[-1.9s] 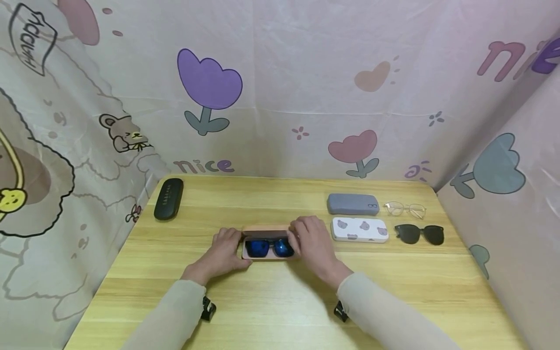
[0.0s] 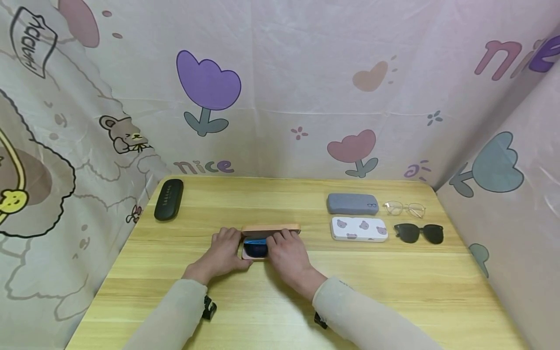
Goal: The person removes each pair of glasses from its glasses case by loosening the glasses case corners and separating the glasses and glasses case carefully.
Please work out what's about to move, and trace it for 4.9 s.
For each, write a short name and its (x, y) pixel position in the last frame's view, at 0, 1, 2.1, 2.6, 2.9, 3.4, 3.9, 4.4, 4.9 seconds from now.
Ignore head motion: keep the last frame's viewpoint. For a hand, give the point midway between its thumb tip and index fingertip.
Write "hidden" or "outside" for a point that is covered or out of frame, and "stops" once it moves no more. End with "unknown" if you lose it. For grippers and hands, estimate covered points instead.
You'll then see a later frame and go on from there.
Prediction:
blue-lensed sunglasses: (266, 248) (283, 249) (349, 254) (388, 258) (408, 256) (431, 257) stops
right hand: (268, 248) (284, 252) (349, 256) (388, 257) (409, 256) (433, 253) (438, 252) (431, 249) (373, 231)

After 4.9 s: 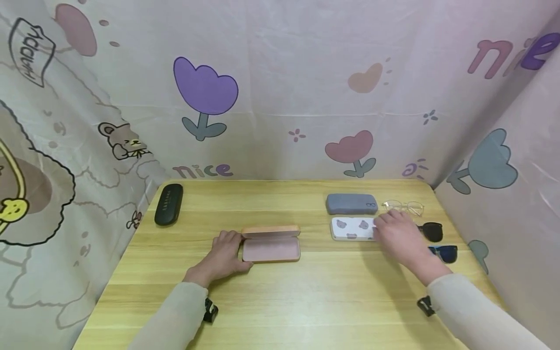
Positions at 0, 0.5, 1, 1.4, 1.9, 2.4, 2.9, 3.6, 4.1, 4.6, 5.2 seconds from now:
right hand: (373, 231) (301, 229) (283, 229) (279, 231) (278, 231) (279, 234) (280, 236) (280, 237) (280, 239) (280, 242) (279, 246)

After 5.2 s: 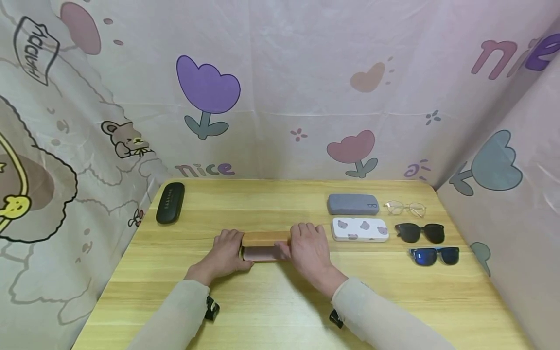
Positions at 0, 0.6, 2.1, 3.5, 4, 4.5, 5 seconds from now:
orange glasses case: (270, 246) (271, 247) (267, 250) (314, 256) (342, 258) (360, 259) (366, 258)
left hand: (243, 252) (244, 251) (250, 261) (291, 268) (314, 268) (330, 268) (304, 257)
right hand: (280, 246) (281, 253) (261, 262) (306, 266) (328, 267) (337, 267) (343, 265)

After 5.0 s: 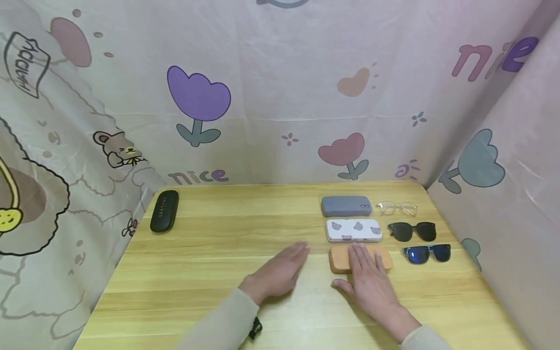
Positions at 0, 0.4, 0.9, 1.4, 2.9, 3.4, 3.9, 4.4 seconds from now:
black glasses case: (165, 211) (165, 211) (164, 208) (165, 208) (215, 216) (250, 234) (258, 244) (261, 249)
left hand: (299, 260) (238, 239) (167, 220) (164, 223) (202, 232) (232, 248) (240, 256) (244, 258)
right hand: (338, 266) (342, 265) (339, 268) (340, 268) (297, 239) unknown

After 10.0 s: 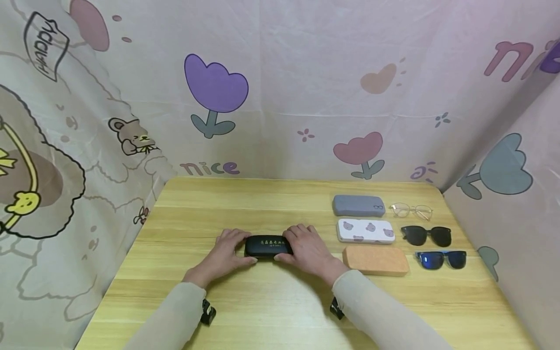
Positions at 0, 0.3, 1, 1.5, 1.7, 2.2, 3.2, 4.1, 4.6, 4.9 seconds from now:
right hand: (274, 249) (273, 248) (273, 244) (276, 234) (278, 230) (282, 228) (274, 242) (275, 245) (271, 246) (280, 248)

